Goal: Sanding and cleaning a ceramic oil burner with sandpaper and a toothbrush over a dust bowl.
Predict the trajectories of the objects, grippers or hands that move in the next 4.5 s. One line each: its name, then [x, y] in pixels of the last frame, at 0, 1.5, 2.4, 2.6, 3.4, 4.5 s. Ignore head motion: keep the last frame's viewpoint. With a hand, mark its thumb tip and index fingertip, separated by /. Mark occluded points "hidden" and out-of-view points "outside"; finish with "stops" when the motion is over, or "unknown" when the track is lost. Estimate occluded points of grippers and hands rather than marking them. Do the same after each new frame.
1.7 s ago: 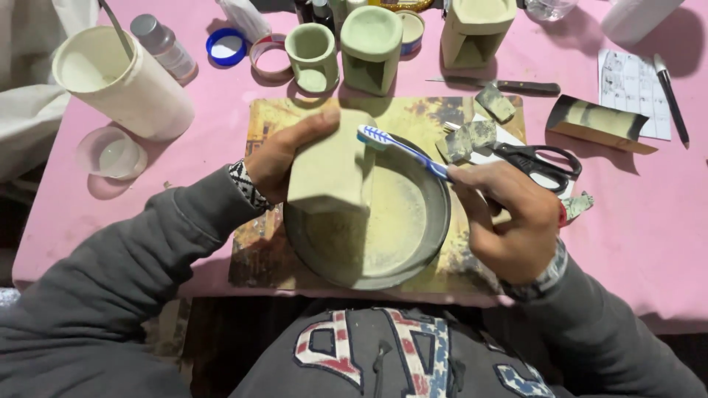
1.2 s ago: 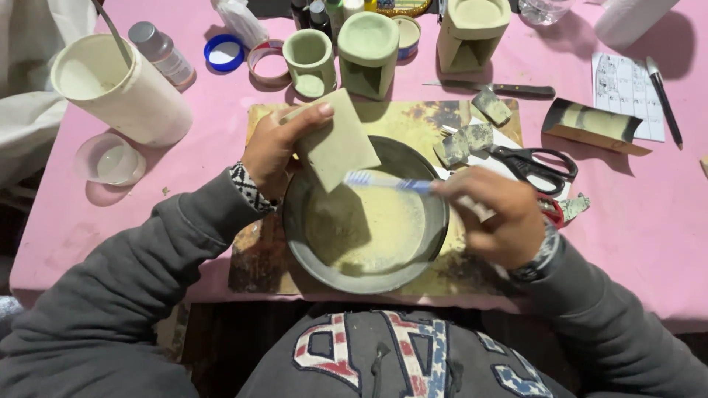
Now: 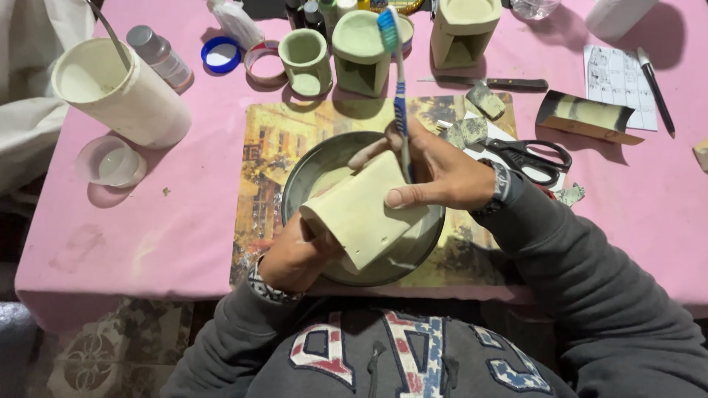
pale square ceramic oil burner: [363, 210] [327, 204] [315, 196] [307, 195] [314, 191] [324, 199]
blue and white toothbrush: [399, 97] [413, 181] [391, 215] [408, 184] [445, 185] [445, 185]
worn gray sandpaper strip: [465, 134] [465, 134] [465, 134] [465, 134] [455, 141] [340, 159]
left hand: [338, 237]/[355, 183] [309, 240]/[316, 184] [283, 210]/[327, 180] [272, 212]/[318, 176] [324, 233]/[325, 175] [331, 240]/[330, 209]
right hand: [385, 201]/[373, 128] [429, 211]/[438, 218] [420, 231]/[427, 240] [426, 213]/[430, 219] [464, 149]/[447, 115] [378, 185]/[359, 169]

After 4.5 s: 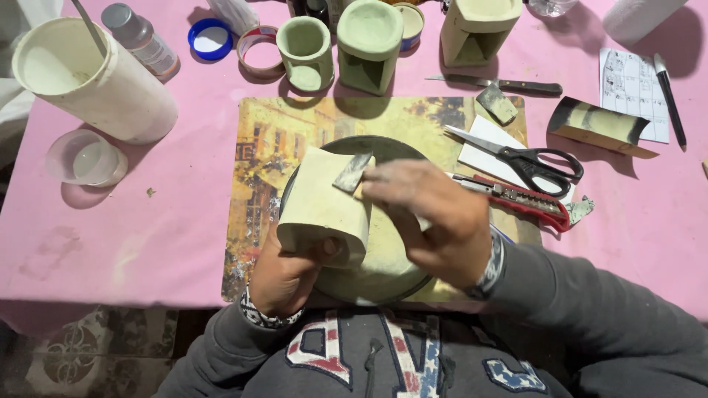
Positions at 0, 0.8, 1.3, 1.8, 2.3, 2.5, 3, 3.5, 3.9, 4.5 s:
worn gray sandpaper strip: [354, 172] [354, 181] [345, 200] [343, 216] [388, 146] [351, 214] [389, 152] [442, 154] [434, 163] [441, 144]
left hand: [333, 249]/[333, 217] [332, 246]/[333, 214] [327, 258]/[328, 219] [324, 268]/[329, 239] [323, 270]/[330, 217] [331, 263]/[335, 223] [332, 264]/[347, 217] [309, 248]/[338, 196] [332, 268]/[347, 204] [344, 253]/[348, 233]
right hand: [388, 198]/[371, 181] [408, 207]/[371, 183] [405, 208]/[368, 196] [403, 224]/[366, 206] [426, 169]/[395, 149] [395, 231]/[370, 213] [426, 182]/[398, 154] [464, 171]/[455, 149] [457, 179]/[446, 158] [452, 150]/[426, 149]

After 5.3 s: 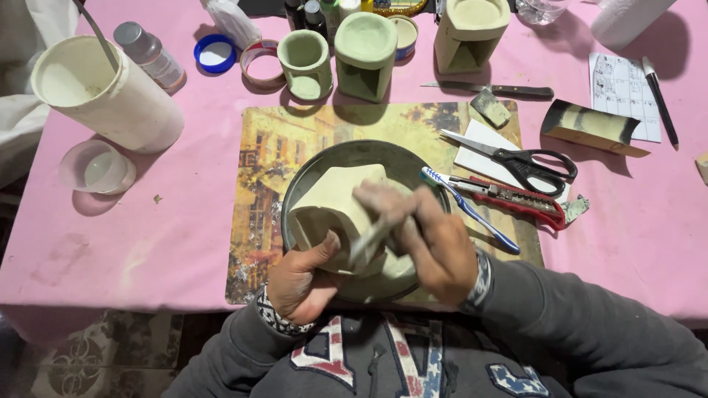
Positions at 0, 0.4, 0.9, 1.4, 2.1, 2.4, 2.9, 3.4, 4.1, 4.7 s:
pale square ceramic oil burner: [337, 216] [339, 216] [343, 217] [346, 228] stops
worn gray sandpaper strip: [378, 234] [408, 184] [421, 181] [414, 170] [380, 180] [371, 198] [377, 176] [375, 172] [387, 177] [379, 182]
left hand: [329, 234]/[349, 218] [325, 235]/[340, 222] [328, 263]/[336, 231] [326, 262]/[334, 212] [334, 261]/[340, 233] [330, 261]/[333, 225] [329, 268]/[336, 226] [329, 264]/[332, 230] [333, 274]/[341, 229] [335, 256]/[340, 230]
right hand: [401, 219]/[390, 214] [412, 180]/[386, 183] [433, 181]/[414, 186] [445, 170]/[437, 157] [409, 223]/[387, 200] [415, 243]/[382, 208] [415, 223]/[387, 200] [408, 228]/[381, 200] [417, 218]/[397, 193] [406, 236]/[384, 207]

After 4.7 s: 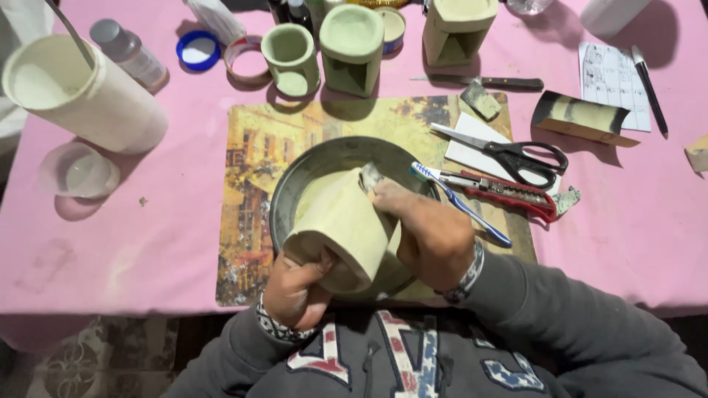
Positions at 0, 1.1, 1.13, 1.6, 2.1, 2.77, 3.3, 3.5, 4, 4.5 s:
pale square ceramic oil burner: [337, 229] [332, 219] [332, 219] [329, 217] [332, 218] [325, 220] [326, 235] [323, 247] [327, 234] [335, 229]
worn gray sandpaper strip: [371, 179] [343, 201] [353, 184] [346, 194] [371, 169] [351, 189] [370, 180] [383, 170] [374, 171] [383, 189]
left hand: [329, 254]/[334, 228] [317, 238]/[324, 210] [317, 239]/[324, 209] [315, 239]/[318, 211] [312, 241]/[317, 209] [309, 260]/[315, 217] [297, 268]/[310, 221] [250, 250]/[311, 217] [280, 250]/[305, 222] [307, 263]/[316, 211]
right hand: [399, 233]/[376, 204] [401, 230]/[366, 209] [400, 226]/[368, 206] [395, 235]/[363, 213] [394, 204]/[377, 179] [410, 213]/[375, 196] [424, 220]/[384, 195] [429, 193]/[405, 167] [429, 183]/[395, 166] [400, 203]/[401, 201]

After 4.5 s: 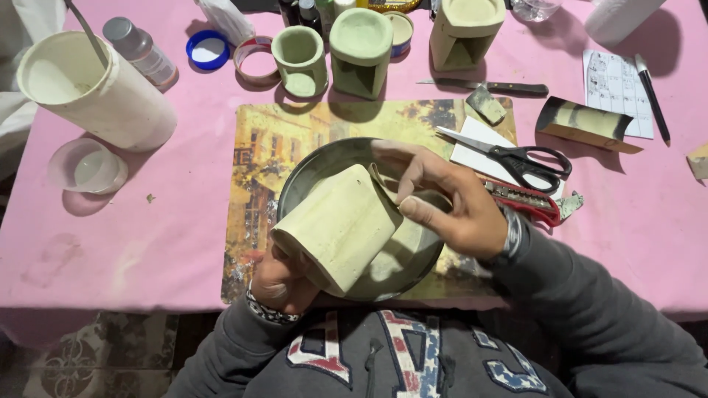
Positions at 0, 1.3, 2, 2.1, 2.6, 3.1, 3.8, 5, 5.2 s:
worn gray sandpaper strip: [385, 188] [385, 215] [380, 215] [374, 227] [366, 230] [367, 206] [383, 194] [403, 185] [397, 189]
left hand: [308, 261]/[318, 210] [315, 255]/[325, 218] [319, 251]/[328, 224] [321, 246]/[327, 223] [320, 244]/[325, 216] [321, 243]/[327, 213] [318, 247]/[325, 219] [307, 245]/[313, 214] [310, 242]/[315, 215]
right hand: [402, 202]/[403, 200] [407, 189]/[384, 195] [394, 196]/[373, 205] [389, 199]/[371, 212] [382, 208]/[359, 215] [389, 197]/[361, 197] [376, 190]/[355, 182] [397, 188]/[385, 178] [385, 197]/[374, 187]

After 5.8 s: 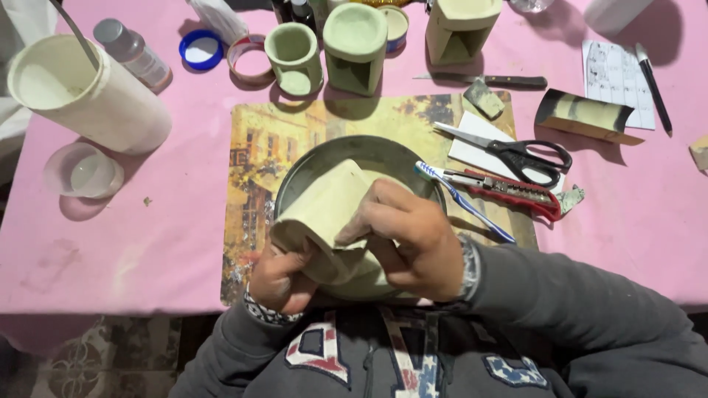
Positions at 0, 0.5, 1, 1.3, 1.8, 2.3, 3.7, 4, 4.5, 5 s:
pale square ceramic oil burner: [325, 219] [331, 217] [326, 221] [336, 225] [327, 220] [312, 225] [319, 222] [280, 222] [306, 212] [328, 212]
worn gray sandpaper strip: [352, 243] [377, 170] [387, 180] [387, 140] [389, 191] [428, 169] [398, 147] [449, 157] [430, 204] [386, 249]
left hand: [311, 247]/[318, 220] [314, 240]/[318, 216] [309, 242]/[316, 216] [313, 251]/[320, 223] [302, 246]/[314, 216] [246, 221]/[299, 195] [259, 210]/[302, 192] [246, 204]/[296, 184] [239, 195]/[300, 174] [309, 209]/[325, 184]
right hand: [384, 220]/[355, 216] [374, 180]/[364, 169] [385, 186]/[375, 178] [396, 157]/[387, 147] [394, 191]/[384, 183] [429, 171]/[419, 162] [401, 153]/[393, 142] [434, 167]/[434, 158] [426, 196]/[409, 198] [395, 257]/[395, 248]

